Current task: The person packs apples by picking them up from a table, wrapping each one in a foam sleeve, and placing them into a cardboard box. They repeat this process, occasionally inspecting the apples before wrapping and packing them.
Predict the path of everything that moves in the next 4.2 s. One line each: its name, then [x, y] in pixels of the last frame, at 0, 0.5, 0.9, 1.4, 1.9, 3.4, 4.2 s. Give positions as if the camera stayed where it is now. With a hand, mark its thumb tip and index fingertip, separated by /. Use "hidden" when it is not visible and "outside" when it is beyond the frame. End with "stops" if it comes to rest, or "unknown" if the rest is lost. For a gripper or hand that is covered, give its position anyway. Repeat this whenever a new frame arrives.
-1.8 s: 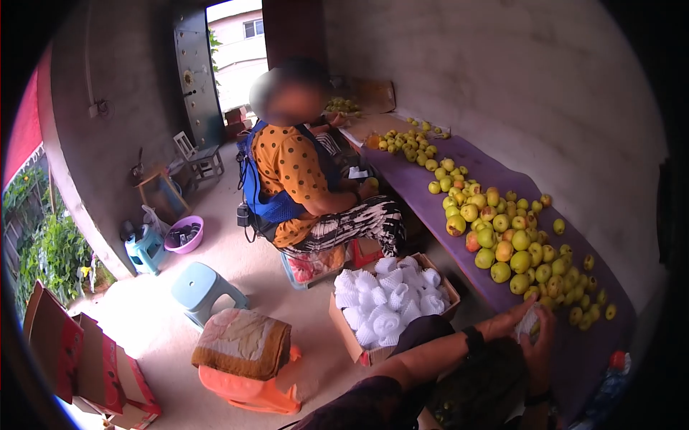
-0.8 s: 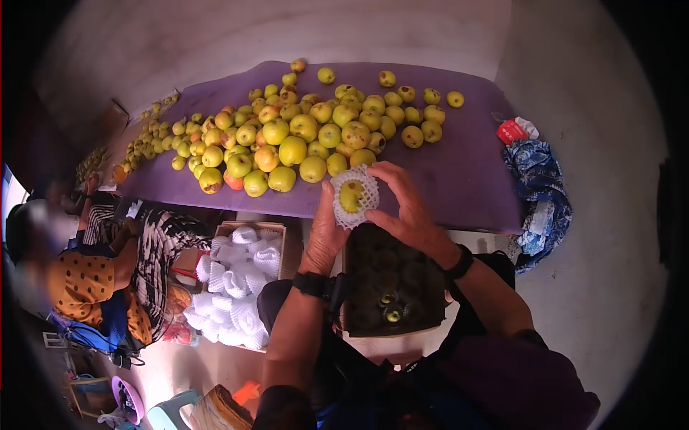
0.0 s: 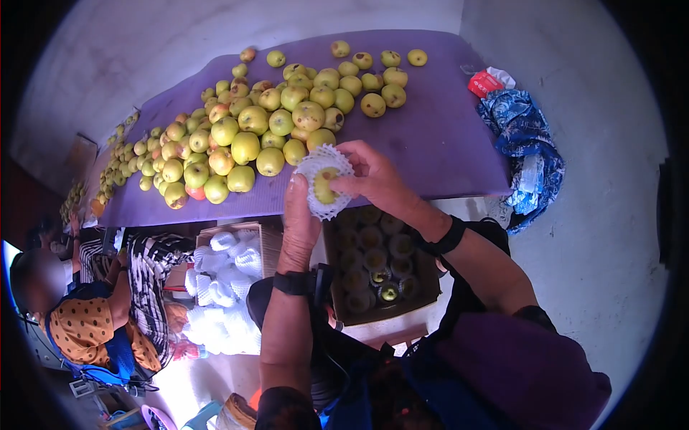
white foam sleeve: [324, 182] [320, 181] [320, 181] [326, 185] [322, 182] [330, 188] [332, 197]
left hand: [288, 173]/[319, 157] [279, 171]/[312, 156] [278, 169]/[313, 155] [297, 174]/[319, 162] [281, 172]/[313, 159] [327, 181]/[327, 166] [333, 191]/[328, 172]
right hand: [334, 183]/[333, 156] [349, 177]/[337, 151] [351, 177]/[350, 167] [333, 180]/[349, 173] [347, 176]/[346, 161] [330, 214]/[324, 161] [340, 200]/[334, 179]

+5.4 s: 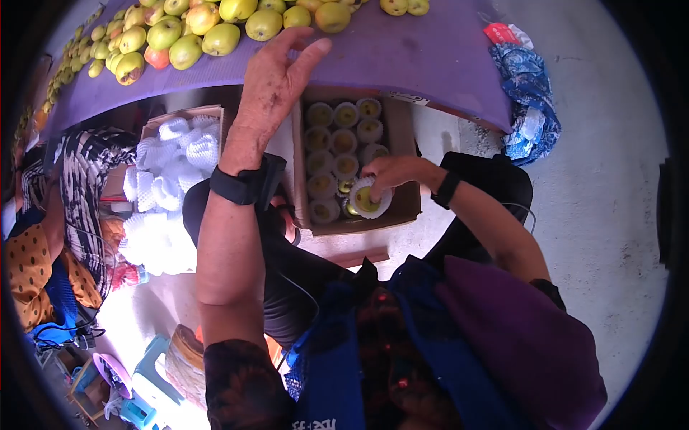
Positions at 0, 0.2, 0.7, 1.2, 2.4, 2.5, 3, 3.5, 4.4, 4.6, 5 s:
yellow-green apple: [368, 198] [360, 197] [352, 194] stops
white foam sleeve: [369, 198] [361, 196] [351, 194] stops
left hand: [325, 47]/[309, 34] [321, 55]/[303, 40] [339, 65]/[321, 48] [358, 72]/[345, 53] [342, 68]/[330, 56] [338, 70]/[329, 56] [341, 72]/[332, 57] [337, 78]/[329, 62] [350, 82]/[339, 67] [346, 83]/[335, 68] [344, 83]/[336, 62]
right hand: [378, 203]/[366, 184] [364, 200]/[360, 183] [351, 196]/[352, 192] [350, 197]/[345, 187] [358, 193]/[357, 177] [359, 188]/[353, 173] [372, 147]/[361, 121] [375, 104]/[370, 86] [399, 7]/outside [396, 7]/outside [395, 15]/outside

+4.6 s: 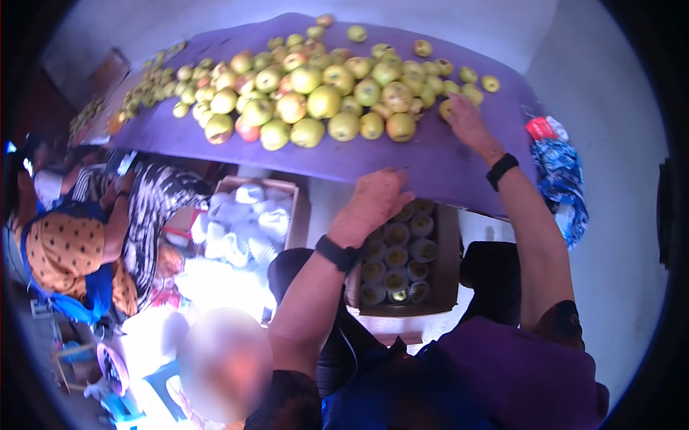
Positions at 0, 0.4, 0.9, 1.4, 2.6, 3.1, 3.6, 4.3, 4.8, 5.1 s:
yellow-green apple: [449, 110] [450, 116] [454, 122] [411, 164] [357, 138] [360, 137] [379, 165] [421, 245] [410, 262] [397, 250]
white foam sleeve: hidden [272, 225] [272, 225] [272, 225] [272, 225] [280, 217] [386, 230] [417, 233] [414, 241] [400, 241]
left hand: [409, 195]/[401, 180] [407, 195]/[403, 175] [409, 188]/[401, 175] [422, 180]/[402, 140] [359, 139]/[353, 121] [360, 138]/[353, 120] [375, 158]/[377, 151] [423, 252]/[416, 226] [418, 275]/[408, 247] [407, 260]/[392, 239]
right hand: [452, 116]/[451, 93] [451, 123]/[453, 105] [452, 131]/[455, 108] [411, 186]/[406, 145] [291, 238]/[284, 235] [303, 233]/[294, 221] [391, 231]/[400, 212] [420, 225]/[420, 218] [420, 241]/[418, 235] [419, 239]/[420, 229]

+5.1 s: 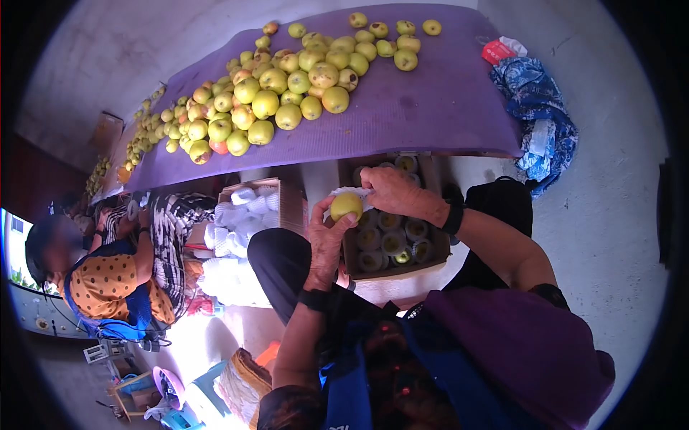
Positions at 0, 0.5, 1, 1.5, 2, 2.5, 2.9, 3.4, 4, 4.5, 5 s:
yellow-green apple: [346, 209] [341, 212] [351, 209] [355, 222] [358, 219] [349, 214] [341, 209] [343, 212] [353, 211] [357, 212] [359, 198]
white foam sleeve: [350, 200] [344, 207] [350, 208] [353, 223] [357, 218] [349, 215] [339, 209] [341, 213] [352, 211] [356, 212] [358, 199]
left hand: [354, 215]/[341, 199] [341, 212]/[334, 206] [331, 211]/[337, 205] [332, 217]/[331, 211] [346, 214]/[343, 211] [342, 212]/[343, 201] [330, 208]/[332, 199] [332, 209]/[333, 202] [332, 209]/[340, 207] [351, 211]/[347, 199] [358, 199]/[354, 183]
right hand: [371, 194]/[369, 185] [354, 219]/[356, 202] [349, 213]/[354, 182] [356, 227]/[348, 194] [358, 224]/[347, 194] [354, 221]/[355, 199] [353, 206]/[353, 192] [357, 211]/[351, 199] [356, 216]/[355, 194] [358, 215]/[355, 199] [362, 202]/[357, 187]

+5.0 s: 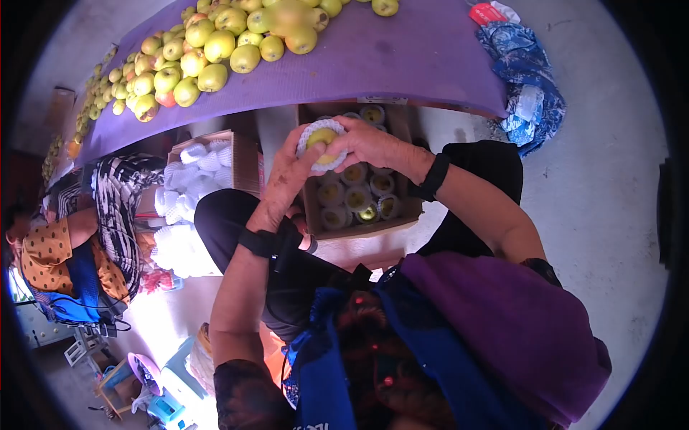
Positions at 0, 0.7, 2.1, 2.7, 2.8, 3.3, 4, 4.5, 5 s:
yellow-green apple: [322, 145] [366, 163] [380, 189] stops
white foam sleeve: [322, 145] [365, 163] [378, 188] stops
left hand: [322, 144]/[316, 128] [287, 116]/[295, 112] [327, 126]/[326, 114] [334, 133]/[332, 119] [335, 134]/[333, 120] [336, 138]/[335, 123] [324, 136]/[321, 121] stops
right hand: [326, 149]/[320, 133] [367, 165]/[367, 161] [385, 207]/[377, 189] [379, 187]/[378, 187] [380, 188]/[380, 189] [376, 196]/[376, 189] [372, 195]/[376, 184] [385, 193]/[382, 185] [380, 198]/[381, 184]

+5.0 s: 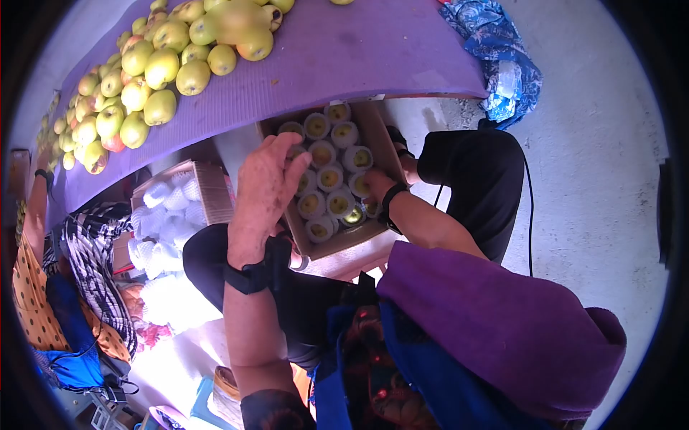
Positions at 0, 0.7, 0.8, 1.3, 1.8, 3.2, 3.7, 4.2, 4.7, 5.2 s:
yellow apple with red blush: [254, 42] [254, 42] [254, 42] [254, 42] [254, 42] [251, 45] [264, 50] [268, 50] [283, 61] [260, 113]
brown-spotted yellow apple: [238, 17] [238, 17] [238, 17] [238, 17] [238, 17] [238, 17] [238, 17] [238, 17] [253, 41] [261, 47]
left hand: [305, 158]/[298, 141] [297, 154]/[289, 139] [296, 154]/[288, 139] [295, 152]/[286, 138] [305, 163]/[297, 148] [310, 172]/[297, 157] [310, 173]/[297, 158] [298, 164]/[285, 147] [284, 138]/[265, 123] [259, 115]/[240, 94]
right hand: [362, 196]/[360, 182] [340, 160]/[337, 157] [335, 158]/[331, 156] [360, 146]/[350, 127] [379, 208]/[364, 184] [266, 56]/[246, 40] [265, 66]/[261, 36] [265, 64]/[261, 23] [285, 79]/[274, 31] [267, 142]/[227, 86]

